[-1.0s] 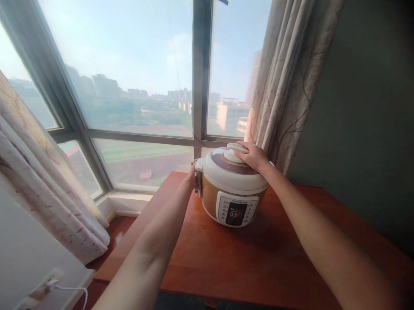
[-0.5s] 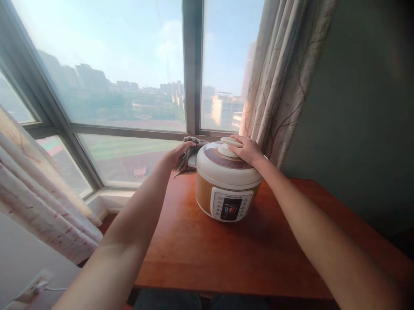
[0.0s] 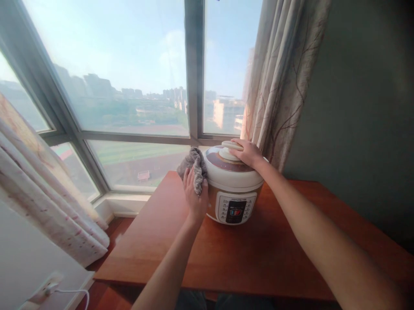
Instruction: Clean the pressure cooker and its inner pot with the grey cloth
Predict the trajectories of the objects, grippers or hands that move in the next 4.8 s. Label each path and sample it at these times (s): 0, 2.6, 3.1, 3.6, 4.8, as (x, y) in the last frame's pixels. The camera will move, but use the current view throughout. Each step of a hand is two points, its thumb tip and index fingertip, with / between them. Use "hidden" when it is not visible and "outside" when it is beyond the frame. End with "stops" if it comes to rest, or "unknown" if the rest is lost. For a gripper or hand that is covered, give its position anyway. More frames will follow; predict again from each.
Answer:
grey cloth: (193, 167) hidden (194, 181) (199, 148) hidden

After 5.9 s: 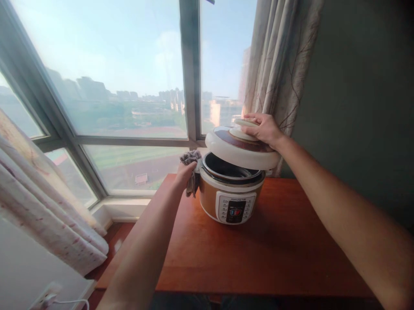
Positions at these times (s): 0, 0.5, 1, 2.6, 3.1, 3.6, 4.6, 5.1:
grey cloth: hidden hidden (192, 167) (192, 167) (190, 170) (189, 172) (205, 151) (207, 146)
pressure cooker lid: (242, 146) (317, 168) (319, 214) (305, 222) stops
pressure cooker body: (231, 199) (231, 199) (231, 199) (231, 199) (231, 199) (231, 199) (231, 199) (230, 190)
dark inner pot: (231, 171) (231, 171) (231, 171) (231, 171) (231, 171) (231, 171) (233, 164) (231, 159)
right hand: (240, 129)/(243, 118) (316, 147)/(322, 137) (315, 195)/(319, 188) (299, 206)/(302, 199) (298, 206)/(300, 198) (280, 176)/(278, 173) (256, 166)/(256, 166) (254, 161)/(253, 162)

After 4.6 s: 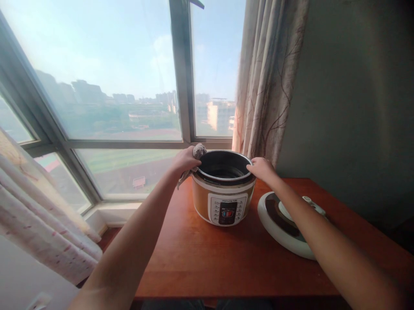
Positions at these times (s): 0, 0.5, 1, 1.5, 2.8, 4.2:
grey cloth: (197, 153) (200, 148) (202, 144) (203, 145) (189, 121) (175, 215)
pressure cooker body: (223, 201) (222, 192) (222, 185) (222, 185) (221, 177) (221, 177)
dark inner pot: (224, 166) (223, 161) (223, 156) (223, 156) (226, 137) (221, 237)
left hand: (201, 164)/(199, 155) (200, 157)/(199, 150) (202, 155)/(202, 147) (203, 155)/(202, 148) (196, 125)/(194, 120) (183, 219)/(182, 213)
right hand: (249, 167)/(249, 167) (247, 162)/(246, 163) (245, 158)/(245, 159) (246, 157)/(244, 158) (253, 128)/(252, 121) (257, 223)/(255, 211)

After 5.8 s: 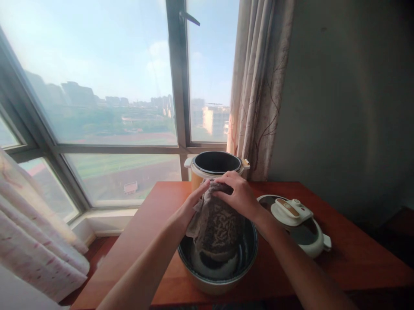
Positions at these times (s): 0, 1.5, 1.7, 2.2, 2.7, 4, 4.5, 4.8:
grey cloth: (215, 222) (240, 274) (238, 274) (231, 276) (230, 273) (229, 277) (233, 274) (231, 268)
dark inner pot: (218, 261) (218, 261) (218, 261) (213, 232) (214, 232) stops
right hand: (213, 192)/(212, 183) (272, 297)/(258, 294) outside/(258, 295) outside/(223, 279) outside/(225, 277) (224, 306)/(230, 283) (231, 309)/(233, 268) (230, 301)/(233, 262)

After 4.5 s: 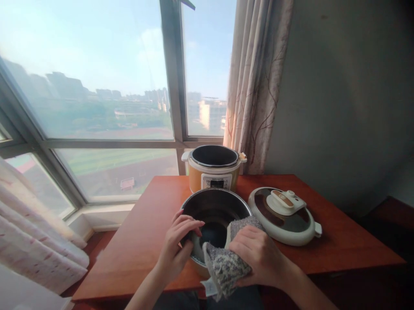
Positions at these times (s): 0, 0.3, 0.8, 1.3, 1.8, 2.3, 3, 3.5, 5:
grey cloth: (230, 260) (228, 255) (226, 244) (229, 240) (218, 251) (222, 253) (231, 245) (224, 251) (222, 259)
left hand: (190, 239)/(206, 227) (188, 234)/(203, 224) (186, 223)/(199, 214) (187, 219)/(198, 218) (195, 238)/(205, 236) (190, 231)/(198, 237) (190, 230)/(198, 235) (203, 248)/(214, 239) (188, 260)/(206, 257)
right hand: (227, 292)/(229, 255) (226, 285)/(230, 249) (222, 269)/(226, 239) (230, 263)/(232, 237) (209, 269)/(221, 251) (220, 284)/(225, 249) (237, 263)/(234, 243) (217, 266)/(225, 249) (216, 279)/(223, 256)

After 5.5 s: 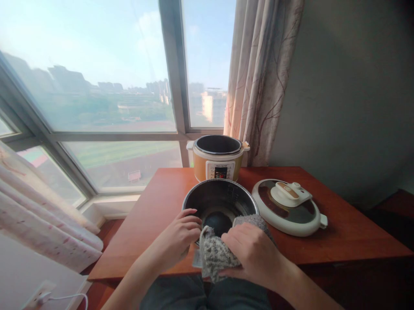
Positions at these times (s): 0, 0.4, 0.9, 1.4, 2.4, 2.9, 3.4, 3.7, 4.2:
grey cloth: (223, 248) (232, 239) (224, 246) (225, 244) (220, 242) (232, 237) (230, 233) (224, 238) (221, 243)
dark inner pot: (219, 214) (217, 212) (217, 212) (216, 212) (214, 211) (210, 215) (210, 213) (213, 210) (217, 209)
left hand: (191, 238)/(202, 246) (185, 217)/(191, 227) (206, 250)/(214, 251) (192, 233)/(201, 241) (199, 249)/(208, 253) (182, 220)/(185, 228) (182, 225)/(195, 224) (200, 241)/(213, 238) (194, 232)/(202, 236)
right hand: (216, 275)/(223, 246) (238, 260)/(235, 236) (217, 266)/(225, 248) (229, 269)/(229, 240) (211, 266)/(225, 246) (236, 262)/(233, 235) (237, 252)/(230, 231) (225, 257)/(228, 242) (225, 267)/(230, 241)

